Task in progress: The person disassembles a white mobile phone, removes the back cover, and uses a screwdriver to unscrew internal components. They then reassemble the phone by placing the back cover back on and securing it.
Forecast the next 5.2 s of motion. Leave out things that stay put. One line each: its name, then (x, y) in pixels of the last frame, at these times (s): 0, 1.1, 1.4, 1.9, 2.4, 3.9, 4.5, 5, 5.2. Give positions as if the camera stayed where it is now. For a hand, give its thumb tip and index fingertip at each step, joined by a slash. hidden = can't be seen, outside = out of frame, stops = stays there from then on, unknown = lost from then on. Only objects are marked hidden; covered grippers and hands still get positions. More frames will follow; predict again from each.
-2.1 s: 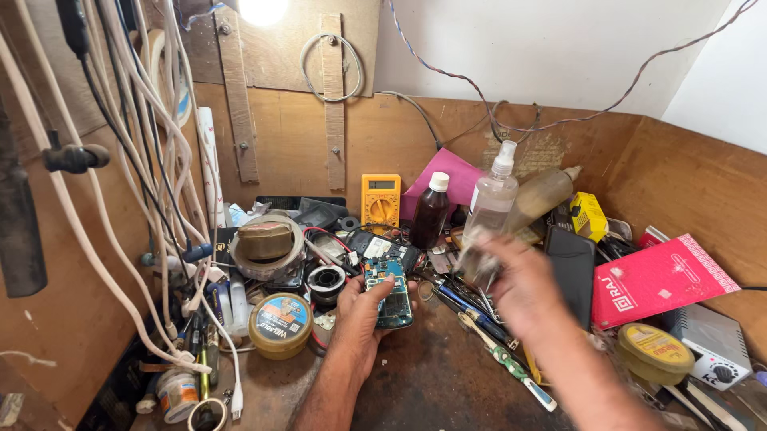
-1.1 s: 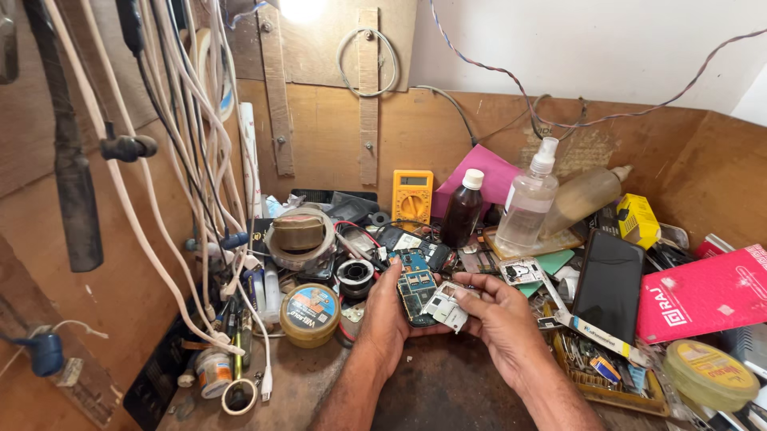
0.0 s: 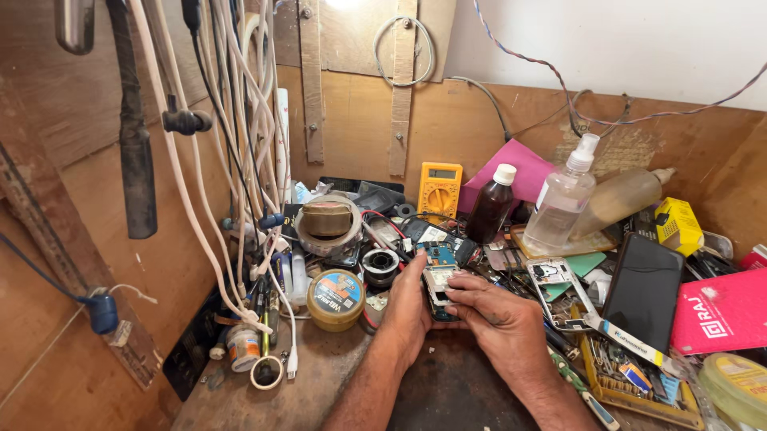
small silver-white shield plate: (443, 287) (503, 284) (497, 271) (458, 282) (454, 283) (447, 289) (453, 289) stops
left hand: (419, 252)/(450, 262) (419, 259)/(443, 261) (415, 256)/(442, 258) (411, 251)/(449, 257) (413, 252)/(451, 259) (453, 285)/(447, 267) (437, 267)/(444, 260) (444, 273)/(446, 265) (448, 282)/(446, 264)
right hand: (454, 311)/(451, 292) (533, 266)/(495, 271) (513, 260)/(489, 264) (447, 292)/(469, 264) (444, 293)/(461, 267) (470, 289)/(466, 287) (474, 287)/(471, 290) stops

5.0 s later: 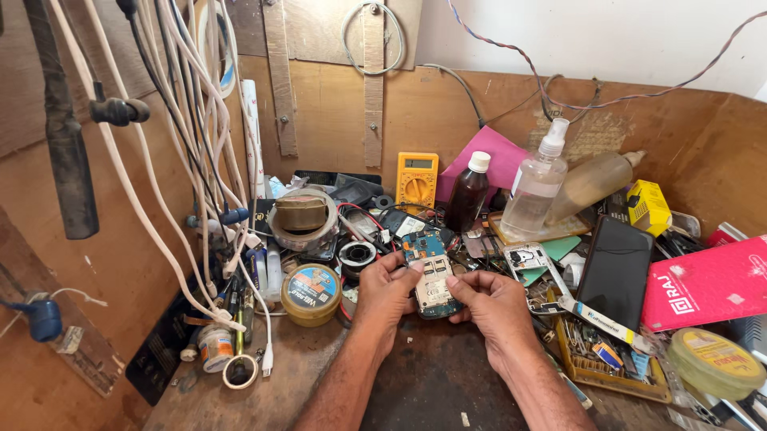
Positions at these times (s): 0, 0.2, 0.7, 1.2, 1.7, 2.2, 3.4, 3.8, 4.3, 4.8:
right hand: (450, 279)/(452, 283) (450, 278)/(450, 279) (449, 277)/(451, 278) (444, 278)/(446, 280) (453, 275)/(449, 273) (451, 277)/(447, 273) (451, 271)/(446, 264) (452, 271)/(449, 266) (453, 272)/(460, 264) (512, 287)/(559, 262)

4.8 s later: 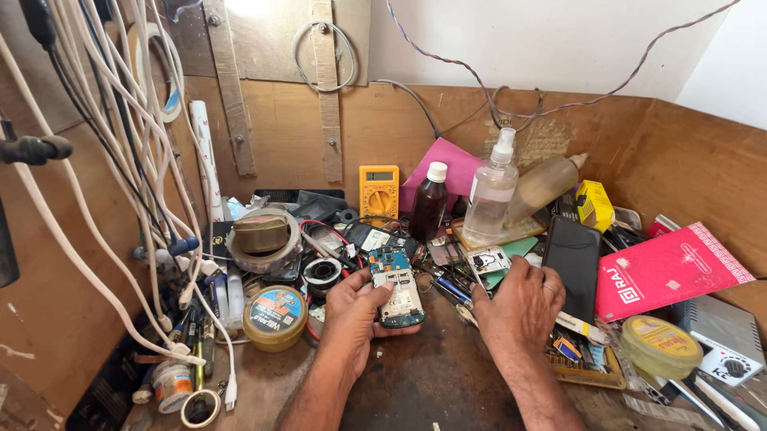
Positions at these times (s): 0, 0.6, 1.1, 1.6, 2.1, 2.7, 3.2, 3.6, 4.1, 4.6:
white phone body with blue circuit board: (395, 287) (395, 289) (392, 291) (382, 287) (376, 289) (372, 285) (375, 286) (370, 285) (359, 281) (368, 284)
small silver-white shield plate: (398, 293) (398, 295) (394, 297) (384, 292) (376, 291) (371, 287) (373, 287) (369, 286) (358, 282) (371, 287)
white phone back housing frame: (495, 274) (485, 287) (486, 282) (462, 282) (434, 288) (429, 289) (431, 290) (426, 287) (417, 270) (414, 247)
left hand: (389, 285)/(391, 270) (388, 288)/(392, 275) (386, 287)/(391, 274) (391, 273)/(377, 262) (403, 282)/(368, 261) (397, 277)/(364, 263) (403, 276)/(371, 260) (392, 275)/(359, 260) (378, 266)/(357, 258) (337, 253)/(363, 252)
right hand: (475, 290)/(517, 263) (488, 281)/(520, 259) (504, 278)/(521, 254) (471, 261)/(480, 249) (449, 267)/(448, 258) (449, 267)/(432, 276) (448, 271)/(431, 280) (455, 262)/(414, 282) (452, 263)/(411, 267) (429, 273)/(430, 257)

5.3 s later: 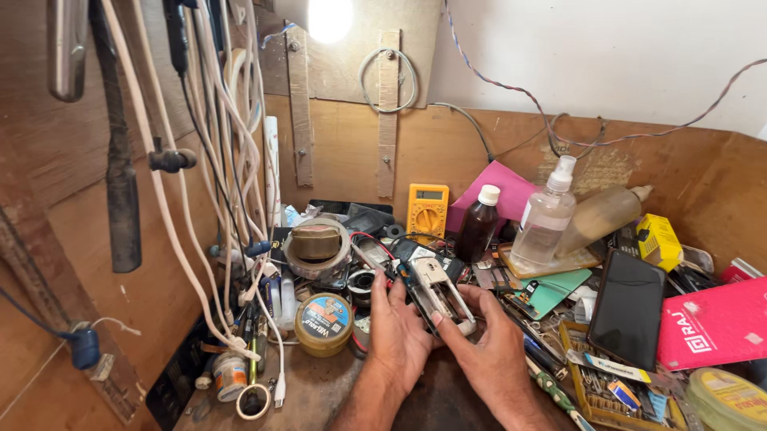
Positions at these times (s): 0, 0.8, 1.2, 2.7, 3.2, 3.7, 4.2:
white phone body with blue circuit board: (425, 299) (433, 299) (433, 300) (428, 293) (433, 294) (438, 295) (445, 291)
left hand: (375, 274)/(422, 263) (380, 274)/(425, 264) (384, 272)/(429, 263) (424, 290)/(425, 269) (430, 294)/(428, 270) (422, 278)/(431, 270) (403, 268)/(427, 261)
right hand: (439, 319)/(457, 292) (434, 318)/(451, 296) (432, 320)/(449, 295) (468, 298)/(458, 309) (468, 306)/(460, 316) (473, 300)/(468, 302) (450, 309)/(454, 290)

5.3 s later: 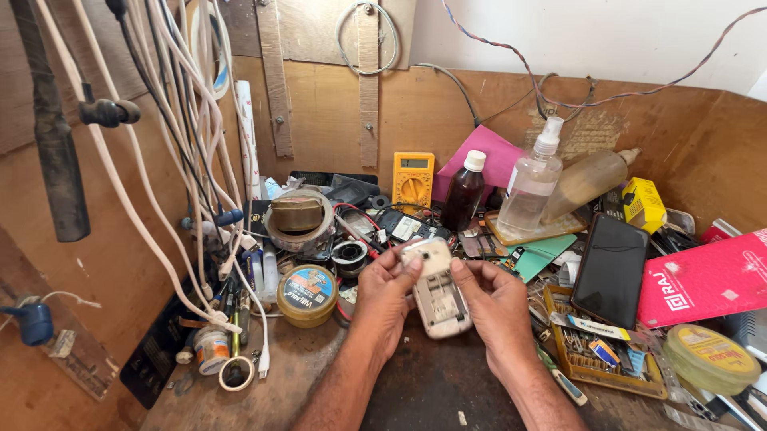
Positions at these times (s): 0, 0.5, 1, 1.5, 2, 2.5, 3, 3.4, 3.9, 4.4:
white phone body with blue circuit board: (436, 289) (447, 297) (442, 295) (445, 298) (437, 292) (416, 271) (418, 271) (436, 260) (431, 281) (433, 291)
white phone back housing frame: (436, 289) (447, 297) (442, 295) (445, 298) (437, 292) (416, 271) (418, 271) (436, 258) hidden hidden
left hand: (420, 259)/(422, 242) (434, 266)/(435, 251) (427, 262)/(427, 250) (431, 267)/(431, 253) (420, 262)/(418, 250) (390, 249)/(388, 240) (395, 251)/(389, 237) (405, 243)/(407, 255) (434, 270)/(429, 260) (434, 280)/(433, 270)
right hand: (456, 265)/(451, 269) (461, 260)/(457, 264) (459, 258)/(454, 266) (458, 261)/(456, 266) (451, 273)/(450, 272) (445, 285)/(434, 279) (450, 270)/(447, 252) (462, 270)/(467, 252) (452, 277)/(455, 262) (448, 288)/(453, 277)

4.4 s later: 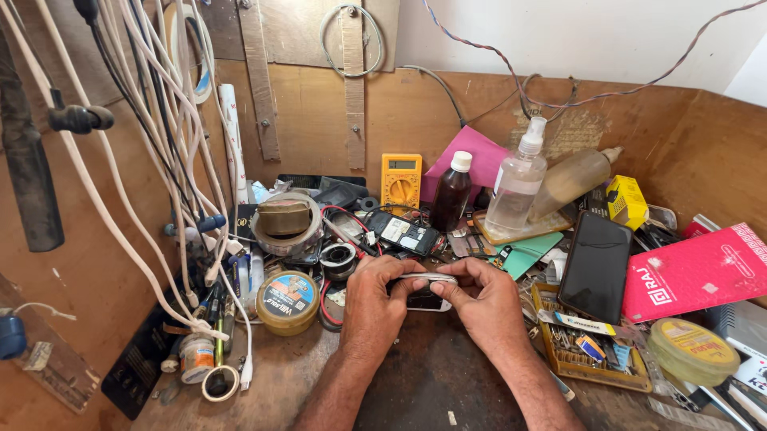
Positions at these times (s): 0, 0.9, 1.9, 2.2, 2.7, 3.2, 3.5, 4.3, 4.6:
white phone body with blue circuit board: (419, 291) (420, 291) (431, 274) (441, 284) (440, 289) (434, 290) (432, 290) (434, 290) (444, 288)
left hand: (420, 280)/(419, 269) (420, 280)/(418, 270) (415, 273)/(404, 247) (414, 269)/(414, 252) (414, 276)/(418, 259) (415, 276)/(416, 259) (416, 276)/(417, 258) (417, 276)/(417, 259) (423, 271)/(417, 246)
right hand: (434, 287)/(439, 275) (439, 290)/(445, 280) (452, 275)/(457, 254) (441, 279)/(446, 264) (431, 284)/(438, 268) (443, 281)/(443, 270) (444, 281)/(443, 271) (440, 281)/(441, 268) (446, 278)/(450, 263)

